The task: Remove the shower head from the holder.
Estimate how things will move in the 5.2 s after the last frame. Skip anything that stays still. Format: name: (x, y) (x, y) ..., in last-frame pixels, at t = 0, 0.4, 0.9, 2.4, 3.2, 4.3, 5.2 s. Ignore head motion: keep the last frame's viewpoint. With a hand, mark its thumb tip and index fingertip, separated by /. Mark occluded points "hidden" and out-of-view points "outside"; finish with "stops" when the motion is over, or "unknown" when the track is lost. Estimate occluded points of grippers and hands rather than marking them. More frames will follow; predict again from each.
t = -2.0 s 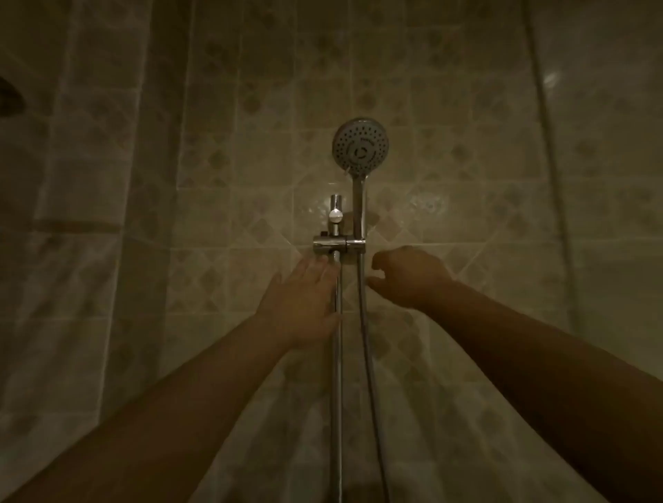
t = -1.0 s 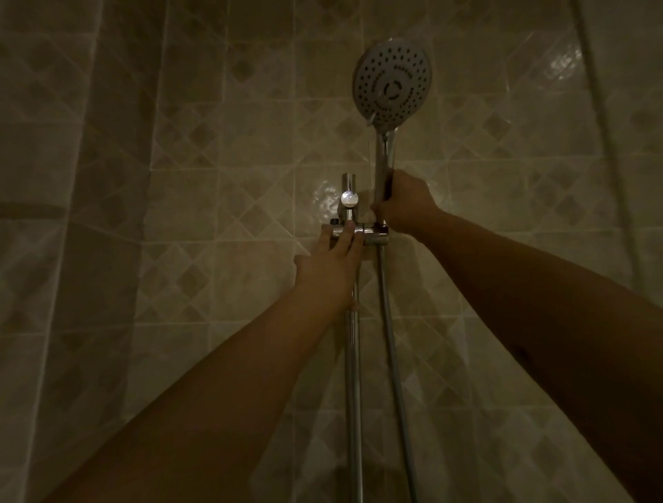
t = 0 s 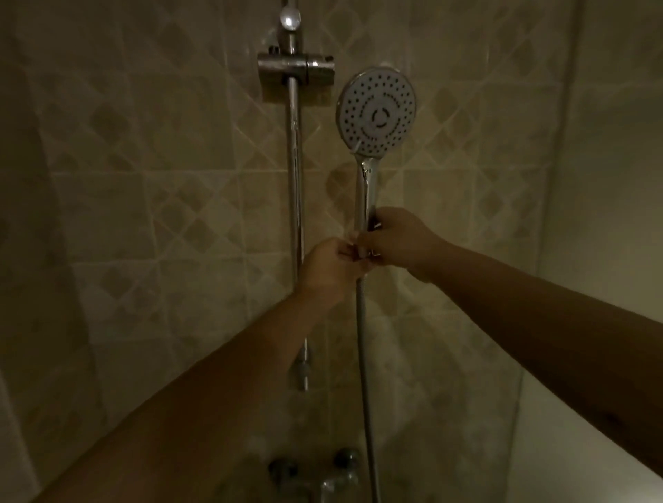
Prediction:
chrome handheld shower head: (369, 156) (384, 211) (354, 225) (346, 250) (339, 249) (342, 259) (335, 262)
flexible metal shower hose: (364, 384) (353, 436) (359, 457) (350, 464) (340, 472) (334, 475) (340, 474)
left hand: (376, 264)/(361, 257) (373, 305)/(364, 307) (359, 324)/(366, 322) (356, 346)/(356, 337) (357, 353)/(348, 344) (342, 357)/(353, 355) (340, 358)/(351, 353)
right hand: (351, 236)/(357, 235) (344, 274)/(364, 262) (339, 294)/(343, 278) (327, 302)/(335, 295) (323, 302)/(332, 295) (322, 309)/(326, 301) (317, 313)/(321, 303)

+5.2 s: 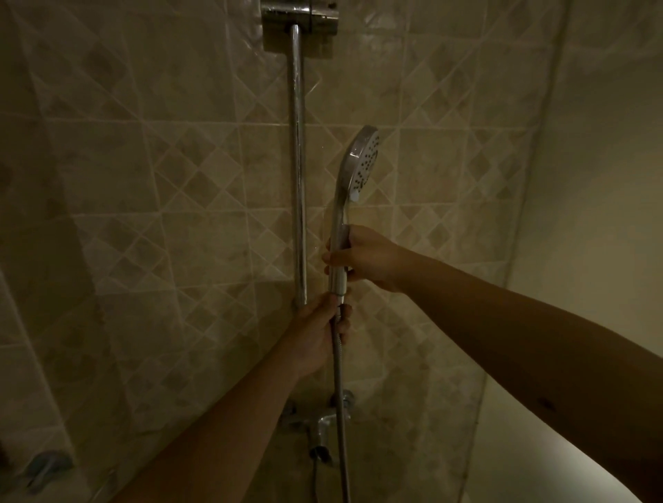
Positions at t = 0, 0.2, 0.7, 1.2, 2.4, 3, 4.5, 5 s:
chrome handheld shower head: (345, 202) (346, 203) (350, 200) (346, 201) (345, 208) (348, 207) (384, 202) (376, 93)
flexible metal shower hose: (339, 402) (334, 407) (331, 401) (331, 403) (326, 404) (329, 403) (302, 372) (322, 224)
left hand: (341, 299)/(350, 296) (346, 306)/(345, 303) (340, 295)/(345, 295) (334, 293)/(341, 293) (334, 303)/(338, 303) (337, 298)/(344, 295) (347, 266)/(352, 253) (343, 97)/(349, 90)
right hand: (322, 258)/(325, 250) (323, 255)/(325, 248) (326, 253)/(330, 245) (323, 253)/(325, 247) (322, 261)/(320, 252) (328, 259)/(327, 251) (361, 246)/(360, 238) (343, 143)/(351, 145)

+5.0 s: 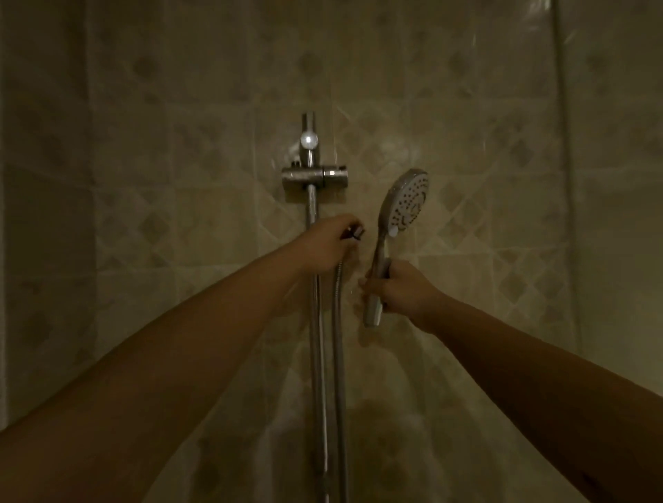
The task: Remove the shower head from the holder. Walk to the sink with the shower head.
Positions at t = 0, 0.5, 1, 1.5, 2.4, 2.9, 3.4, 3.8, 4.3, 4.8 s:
chrome handheld shower head: (386, 234) (374, 157) (366, 142) (353, 156) (404, 219) (504, 401) outside hidden hidden hidden
flexible metal shower hose: (339, 368) (377, 296) (370, 279) (349, 290) (363, 332) (363, 332) (363, 332) (363, 332) hidden hidden
left hand: (355, 240)/(361, 231) (349, 152)/(351, 161) (348, 147)/(349, 134) (341, 162)/(338, 151) (391, 279)/(379, 250) (510, 492)/(456, 404) outside unknown
right hand: (358, 281)/(366, 282) (352, 201)/(364, 200) (347, 196)/(359, 186) (345, 201)/(348, 199) (368, 258)/(384, 268) (458, 436)/(479, 456) outside unknown

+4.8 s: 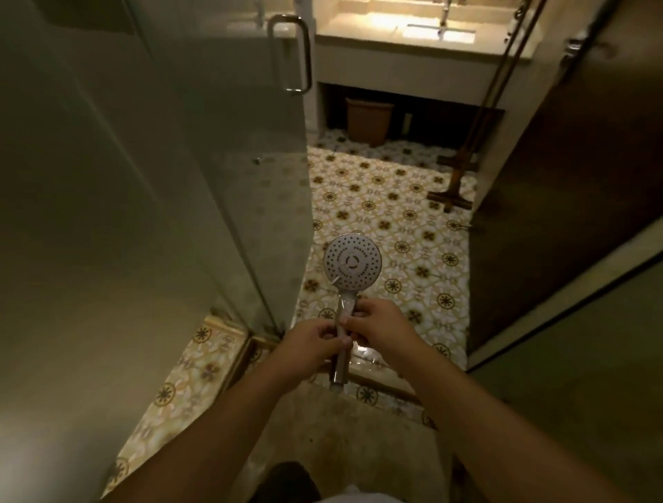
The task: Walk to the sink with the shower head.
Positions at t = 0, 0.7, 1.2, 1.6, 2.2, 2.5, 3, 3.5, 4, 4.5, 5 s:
chrome handheld shower head: (348, 294) (354, 192) (387, 149) (406, 113) (400, 68) (403, 53) (410, 33) (398, 19) (392, 11) (396, 6) (385, 13)
left hand: (349, 338)/(355, 336) (351, 216)/(350, 224) (387, 167)/(384, 174) (407, 127)/(404, 136) (400, 77)/(397, 86) (402, 62)/(402, 68) (411, 41)/(410, 45) (399, 26)/(397, 31) (394, 14)/(391, 22) (398, 11)/(399, 11) (387, 16)/(387, 18)
right hand: (339, 321)/(339, 322) (345, 206)/(345, 211) (381, 161)/(381, 162) (401, 122)/(399, 123) (395, 77)/(394, 77) (398, 62)/(397, 63) (406, 42)/(406, 42) (395, 25)/(394, 26) (389, 16)/(388, 16) (394, 11)/(393, 12) (393, 21)/(392, 23)

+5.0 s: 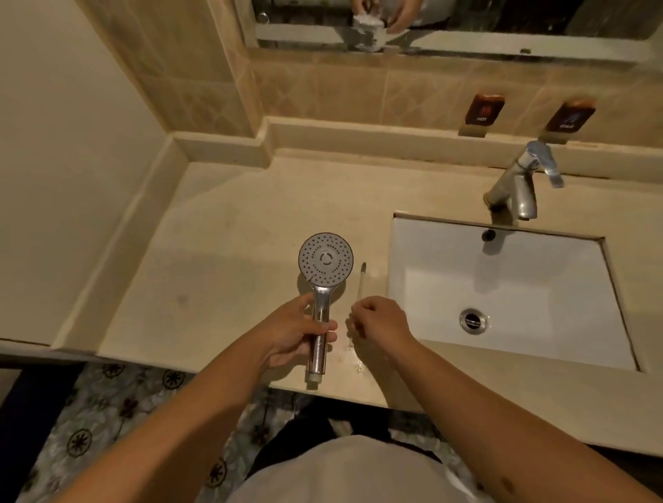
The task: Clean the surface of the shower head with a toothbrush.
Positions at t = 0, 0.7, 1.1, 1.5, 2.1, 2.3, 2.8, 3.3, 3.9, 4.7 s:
chrome handheld shower head: (322, 290) (309, 281) (329, 277) (326, 276) (319, 272) (321, 273) (325, 280) (326, 274) (328, 272) (330, 268)
pale toothbrush with dark bristles: (360, 291) (372, 265) (347, 254) (349, 258) (349, 256) (346, 260) (365, 247) (383, 236) (362, 262) (374, 261)
left hand: (332, 331)/(333, 300) (307, 319)/(318, 297) (324, 314)/(335, 286) (327, 306)/(337, 284) (321, 304)/(331, 285) (322, 304)/(332, 286) (324, 314)/(335, 291) (325, 309)/(336, 287) (327, 308)/(338, 289) (330, 303)/(342, 284)
right hand: (356, 308)/(351, 318) (368, 280)/(369, 282) (354, 253)/(358, 266) (357, 259)/(359, 269) (363, 256)/(364, 267) (358, 267)/(357, 276) (374, 251)/(372, 263) (386, 242)/(387, 250) (373, 266)/(373, 273) (383, 271)/(382, 272)

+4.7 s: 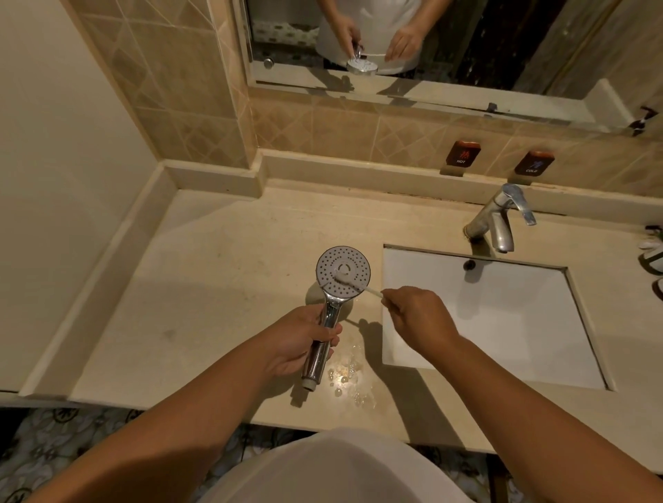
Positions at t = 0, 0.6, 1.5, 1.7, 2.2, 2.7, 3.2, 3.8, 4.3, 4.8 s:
chrome handheld shower head: (335, 301) (332, 304) (326, 311) (324, 309) (326, 306) (323, 303) (325, 303) (330, 303) stops
left hand: (336, 336)/(346, 316) (333, 342)/(344, 321) (324, 347)/(335, 325) (325, 344)/(335, 326) (328, 343)/(337, 325) (326, 339)/(334, 322) (328, 338)/(338, 323) stops
right hand: (386, 303)/(383, 304) (388, 303)/(385, 303) (388, 289)/(388, 299) (391, 292)/(390, 298) (392, 295)/(392, 300) (392, 297)/(391, 299) (384, 309)/(382, 310) (380, 306)/(376, 306) (393, 293)/(392, 297) (385, 300)/(385, 308)

